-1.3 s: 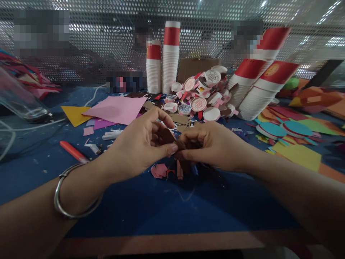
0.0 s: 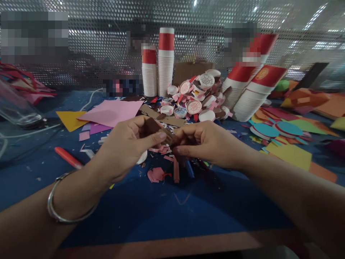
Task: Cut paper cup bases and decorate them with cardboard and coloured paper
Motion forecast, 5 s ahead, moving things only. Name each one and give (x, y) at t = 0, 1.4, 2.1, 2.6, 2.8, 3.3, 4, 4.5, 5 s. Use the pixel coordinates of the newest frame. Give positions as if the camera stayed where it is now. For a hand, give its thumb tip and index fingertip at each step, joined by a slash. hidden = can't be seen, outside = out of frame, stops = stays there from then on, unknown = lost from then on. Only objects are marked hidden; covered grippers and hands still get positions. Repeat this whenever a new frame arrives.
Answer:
small corrugated cardboard piece: (169, 138) (163, 131) (160, 122) (165, 130) (168, 136) (169, 143) (169, 144) (170, 144) (169, 139)
blue hot glue gun: hidden (235, 135) (232, 137) (242, 129) (235, 134) (235, 141) (235, 145) (236, 145) (237, 131)
left hand: (172, 133)/(164, 134) (163, 128)/(161, 128) (159, 122)/(155, 121) (163, 128)/(160, 131) (166, 133)/(162, 138) (168, 139)/(164, 143) (169, 141)/(166, 145) (169, 139)/(165, 144) (167, 134)/(165, 137)
right hand: (174, 153)/(173, 151) (203, 95)/(207, 103) (232, 146)/(238, 143) (240, 139)/(253, 156) (225, 144)/(245, 165) (219, 161)/(245, 177) (218, 164)/(227, 181) (219, 163)/(230, 181) unknown

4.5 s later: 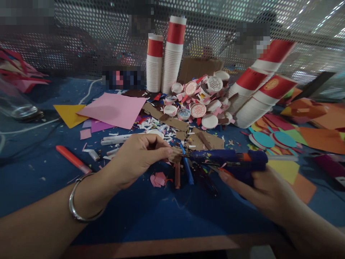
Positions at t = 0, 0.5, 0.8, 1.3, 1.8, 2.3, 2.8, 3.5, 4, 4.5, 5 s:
small corrugated cardboard piece: (175, 154) (176, 150) (175, 148) (177, 152) (183, 150) (179, 144) (170, 141) (176, 148) (171, 145) (168, 143) (174, 151)
dark brown paper strip: hidden hidden hidden hidden hidden hidden (187, 140) (180, 151) (181, 150) (174, 147) (181, 156)
blue hot glue gun: (238, 162) (240, 146) (241, 139) (233, 138) (240, 155) stops
left hand: (175, 150)/(171, 153) (175, 146)/(171, 147) (174, 144)/(170, 147) (175, 147)/(170, 150) (181, 147)/(173, 152) (176, 141)/(170, 145) (171, 135)/(163, 141) (185, 153)/(173, 146) (182, 150)/(171, 142) (178, 147)/(168, 141) (184, 156)/(174, 151)

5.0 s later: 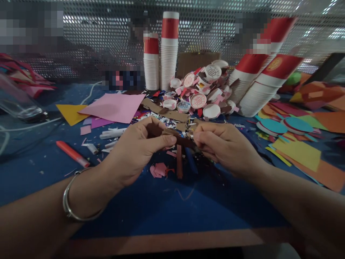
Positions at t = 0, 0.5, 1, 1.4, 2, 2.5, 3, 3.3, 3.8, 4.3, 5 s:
small corrugated cardboard piece: (170, 134) (172, 135) (172, 134) (173, 135) (174, 135) (175, 138) (176, 143) (176, 141) (176, 144) (177, 147) (178, 146)
dark brown paper strip: (179, 140) (181, 141) (159, 132) (159, 131) (158, 132) (159, 135) (161, 140) (161, 138) (161, 140) (162, 142) (163, 138)
left hand: (181, 139)/(170, 134) (185, 142)/(174, 134) (182, 137)/(172, 133) (186, 141)/(173, 130) (187, 144)/(172, 130) (189, 152)/(175, 133) (189, 157)/(177, 136) (187, 156)/(178, 136) (187, 149)/(179, 145) (193, 154)/(183, 149) (184, 151)/(175, 142)
right hand: (194, 135)/(204, 149) (185, 133)/(188, 145) (180, 139)/(184, 147) (183, 137)/(184, 145) (179, 142)/(185, 144) (179, 145)/(185, 146) (181, 150)/(187, 153) (184, 146)/(187, 152) (190, 136)/(189, 143) (192, 135)/(193, 152) (184, 138)/(185, 148)

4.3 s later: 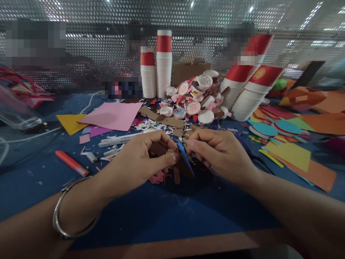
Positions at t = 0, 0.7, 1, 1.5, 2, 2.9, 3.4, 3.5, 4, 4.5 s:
small corrugated cardboard piece: (172, 154) (174, 152) (173, 159) (177, 142) (178, 142) (176, 143) (176, 145) (176, 145) (173, 140) (124, 105)
dark brown paper strip: (158, 150) (160, 146) (158, 151) (167, 136) (168, 136) (165, 136) (163, 140) (164, 139) (158, 131) (107, 102)
white paper cup base: hidden hidden hidden (136, 156) (136, 156) (170, 139) (173, 148) (174, 147) (171, 139) (120, 104)
left hand: (187, 160)/(179, 156) (180, 157)/(171, 149) (175, 158)/(170, 154) (149, 139)/(148, 129) (132, 159)/(120, 161) (179, 148)/(178, 141) (177, 148)/(177, 152) (178, 148)/(178, 152) (172, 141)/(176, 140) (121, 108)/(119, 103)
right hand: (187, 142)/(188, 157) (179, 144)/(181, 154) (175, 152)/(178, 157) (181, 139)/(185, 144) (181, 138)/(184, 143) (179, 140)/(181, 142) (176, 143)/(185, 144) (176, 143)/(185, 141) (176, 144)/(184, 138) (181, 134)/(188, 146)

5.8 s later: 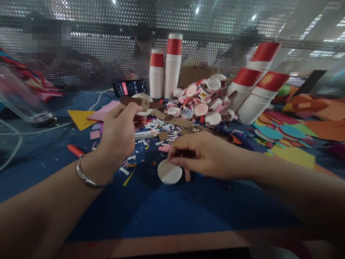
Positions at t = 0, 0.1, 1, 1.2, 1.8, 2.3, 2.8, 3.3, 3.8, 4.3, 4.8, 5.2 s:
small corrugated cardboard piece: (144, 104) (146, 104) (158, 115) (157, 113) (169, 126) hidden hidden hidden hidden hidden hidden hidden
dark brown paper strip: (131, 101) (132, 101) (147, 111) (146, 110) (160, 120) (167, 126) (173, 125) hidden hidden hidden hidden hidden
white paper cup base: (142, 104) (143, 104) (157, 113) (157, 112) (169, 125) (171, 131) (175, 133) (176, 133) (175, 132) (176, 133) (176, 129) (176, 129)
white paper cup base: (170, 171) (169, 171) (168, 154) (168, 158) (184, 136) (184, 133) (188, 131) (188, 132) (188, 132) (187, 132) (186, 128) (185, 129)
left hand: (143, 107)/(140, 110) (145, 107)/(143, 110) (159, 115)/(157, 118) (158, 115)/(157, 117) (172, 127)/(172, 128) (183, 138)/(186, 135) (182, 137)/(188, 133) (187, 140)/(195, 135) (185, 136)/(193, 136) (188, 139)/(193, 133) (189, 131)/(188, 135) (190, 130)/(187, 134)
right hand: (173, 161)/(171, 165) (175, 177)/(173, 178) (170, 147)/(171, 149) (161, 169)/(167, 151) (180, 147)/(179, 128) (183, 144)/(181, 126) (185, 143)/(182, 125) (185, 142)/(182, 127) (184, 142)/(182, 130) (186, 142)/(184, 134) (186, 139)/(181, 133) (187, 138)/(181, 133)

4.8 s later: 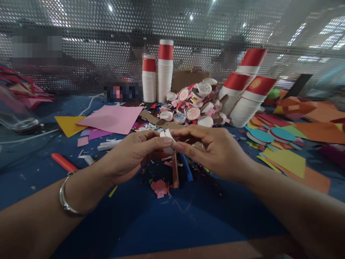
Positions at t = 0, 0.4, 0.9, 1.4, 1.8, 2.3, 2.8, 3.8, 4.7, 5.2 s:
white paper cup base: (171, 137) (170, 138) (171, 143) (170, 142) (169, 141) (167, 140) (165, 139) (164, 143) (163, 142) (163, 140)
left hand: (176, 139)/(177, 142) (177, 138)/(176, 141) (175, 133)/(176, 143) (169, 130)/(173, 138) (166, 130)/(170, 136) (165, 134)/(172, 138) (172, 146)/(174, 136) (175, 148)/(164, 138) (175, 140)/(164, 141) (175, 140)/(162, 139)
right hand: (174, 148)/(169, 140) (174, 147)/(169, 141) (173, 144)/(169, 143) (173, 145)/(167, 142) (175, 144)/(170, 146) stops

